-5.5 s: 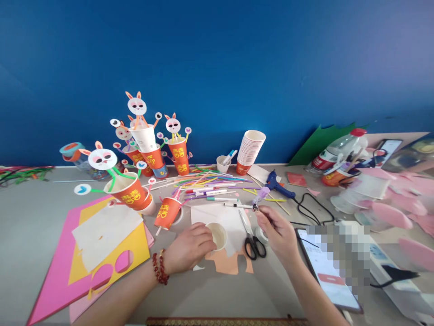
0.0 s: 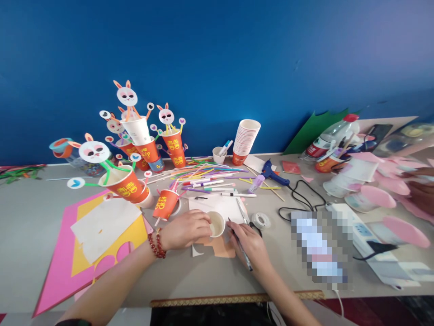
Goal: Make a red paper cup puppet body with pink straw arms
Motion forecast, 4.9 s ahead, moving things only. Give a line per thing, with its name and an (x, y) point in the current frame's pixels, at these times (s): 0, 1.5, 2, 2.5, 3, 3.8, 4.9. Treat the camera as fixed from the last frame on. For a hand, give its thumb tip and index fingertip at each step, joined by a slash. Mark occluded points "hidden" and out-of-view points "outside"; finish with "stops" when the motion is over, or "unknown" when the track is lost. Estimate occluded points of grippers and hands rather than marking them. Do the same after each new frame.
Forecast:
black pen with clear barrel: (241, 245) (210, 257) (217, 262) (236, 241) (238, 226) (233, 250) (223, 198)
right hand: (235, 232)/(226, 225) (210, 247)/(209, 257) (217, 253)/(215, 264) (226, 239)/(226, 247) (229, 224)/(228, 231) (226, 244)/(229, 255) (218, 207)/(218, 209)

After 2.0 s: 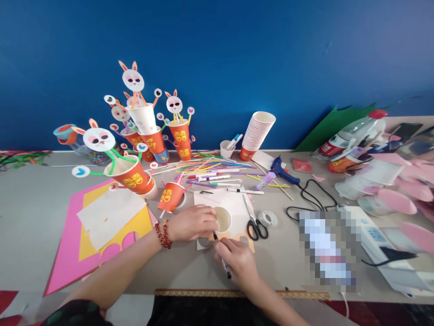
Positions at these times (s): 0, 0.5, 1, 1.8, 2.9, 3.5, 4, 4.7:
black pen with clear barrel: (222, 257) (242, 238) (245, 223) (239, 247) (229, 194) (249, 224) (207, 263) (199, 247)
right hand: (223, 249)/(220, 260) (232, 236)/(232, 244) (236, 221)/(234, 227) (232, 241)/(235, 251) (224, 202)/(224, 204) (241, 223)/(238, 227) (211, 251)/(205, 253) (205, 234)/(202, 237)

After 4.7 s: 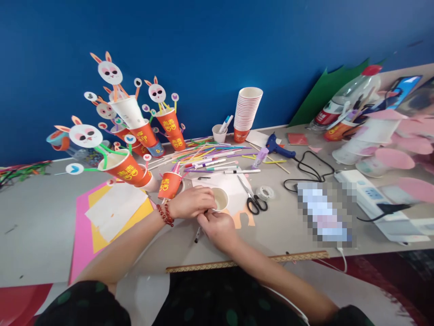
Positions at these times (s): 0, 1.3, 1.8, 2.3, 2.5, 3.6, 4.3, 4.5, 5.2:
black pen with clear barrel: (201, 227) (221, 171) (203, 175) (200, 176) (201, 176) (216, 174) (240, 186) (256, 181) (260, 212)
short white paper cup: (218, 199) (219, 199) (214, 201) (212, 205) (213, 204) (214, 203) (218, 202) (218, 202) (248, 152)
left hand: (210, 208)/(214, 213) (210, 207)/(215, 211) (211, 207)/(215, 214) (211, 208)/(214, 215) (212, 208)/(214, 215) (210, 208)/(216, 214) (211, 208)/(215, 212) (211, 208)/(217, 213) (244, 159)/(246, 162)
right hand: (206, 215)/(203, 218) (214, 171)/(217, 176) (202, 181)/(203, 183) (201, 185)/(202, 188) (201, 185)/(203, 189) (213, 181)/(215, 184) (233, 190)/(234, 194) (248, 181)/(246, 185) (257, 210)/(247, 205)

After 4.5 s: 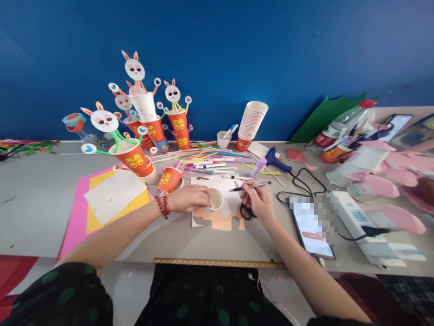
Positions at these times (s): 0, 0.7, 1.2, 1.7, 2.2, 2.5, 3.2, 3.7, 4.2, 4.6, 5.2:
black pen with clear barrel: (251, 187) (256, 215) (288, 205) (275, 193) (253, 189) (249, 186) (252, 187) (218, 164) stops
small black pen cap: (202, 178) hidden hidden hidden (207, 178) (213, 181) (222, 189) hidden hidden hidden hidden
short white paper cup: (214, 199) (246, 159) stops
left hand: (206, 206)/(210, 212) (243, 164)/(244, 168) (246, 168)/(251, 166) (213, 166)/(215, 169) (204, 177)/(206, 179) (212, 183)/(211, 182) (223, 190)/(224, 191) (203, 171)/(206, 170) (207, 177)/(209, 174) (199, 214)/(206, 201) (195, 202)/(197, 198)
right hand: (243, 185)/(241, 189) (248, 213)/(240, 207) (275, 205)/(268, 197) (260, 193)/(253, 191) (244, 188)/(241, 190) (242, 186)/(238, 187) (244, 186)/(241, 190) (239, 191)/(235, 184) (240, 199)/(235, 196) (230, 218)/(224, 207) (233, 209)/(225, 206)

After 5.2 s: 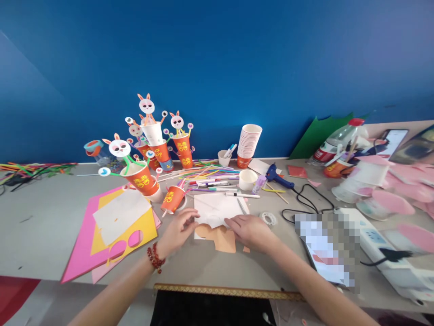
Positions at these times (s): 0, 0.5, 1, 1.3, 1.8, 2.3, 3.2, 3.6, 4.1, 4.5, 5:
white paper sheet with cutouts: (218, 210) (218, 208) (225, 211) (225, 212) (222, 212) (223, 212) (206, 200) (222, 209) (215, 205) (215, 203) (217, 201)
black-handled scissors: (242, 209) (242, 209) (251, 226) (252, 227) (262, 247) (255, 254) (242, 269) (239, 243) stops
left hand: (197, 221)/(200, 217) (195, 204)/(207, 214) (211, 213)/(211, 216) (212, 216)/(212, 219) (211, 225)/(214, 225) (212, 226)/(215, 225) (195, 214)/(198, 208) (215, 229)/(217, 236) (212, 232)/(219, 244) (215, 233)/(222, 247) (213, 234)/(219, 245)
right hand: (236, 228)/(228, 225) (241, 226)/(231, 223) (261, 233)/(259, 230) (258, 233)/(261, 235) (266, 251)/(258, 256) unknown

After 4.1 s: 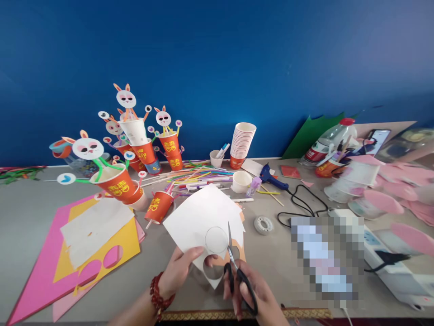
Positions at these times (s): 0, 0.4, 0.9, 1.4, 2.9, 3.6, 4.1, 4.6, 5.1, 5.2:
black-handled scissors: (233, 260) (234, 257) (233, 258) (233, 257) (234, 260) (237, 266) stops
left hand: (204, 245)/(211, 261) (207, 246)/(215, 264) (205, 248)/(211, 261) (203, 246)/(204, 239) (201, 248)/(206, 247) (202, 249)/(208, 243) (201, 251)/(207, 243) (201, 252)/(206, 244) (201, 253)/(206, 246) (201, 253)/(206, 247)
right hand: (240, 281)/(228, 281) (241, 280)/(230, 280) (240, 280)/(233, 284) (240, 280)/(233, 283) (240, 281)/(236, 287) (242, 284)/(245, 293) (244, 288)/(250, 296) (245, 290)/(252, 297) stops

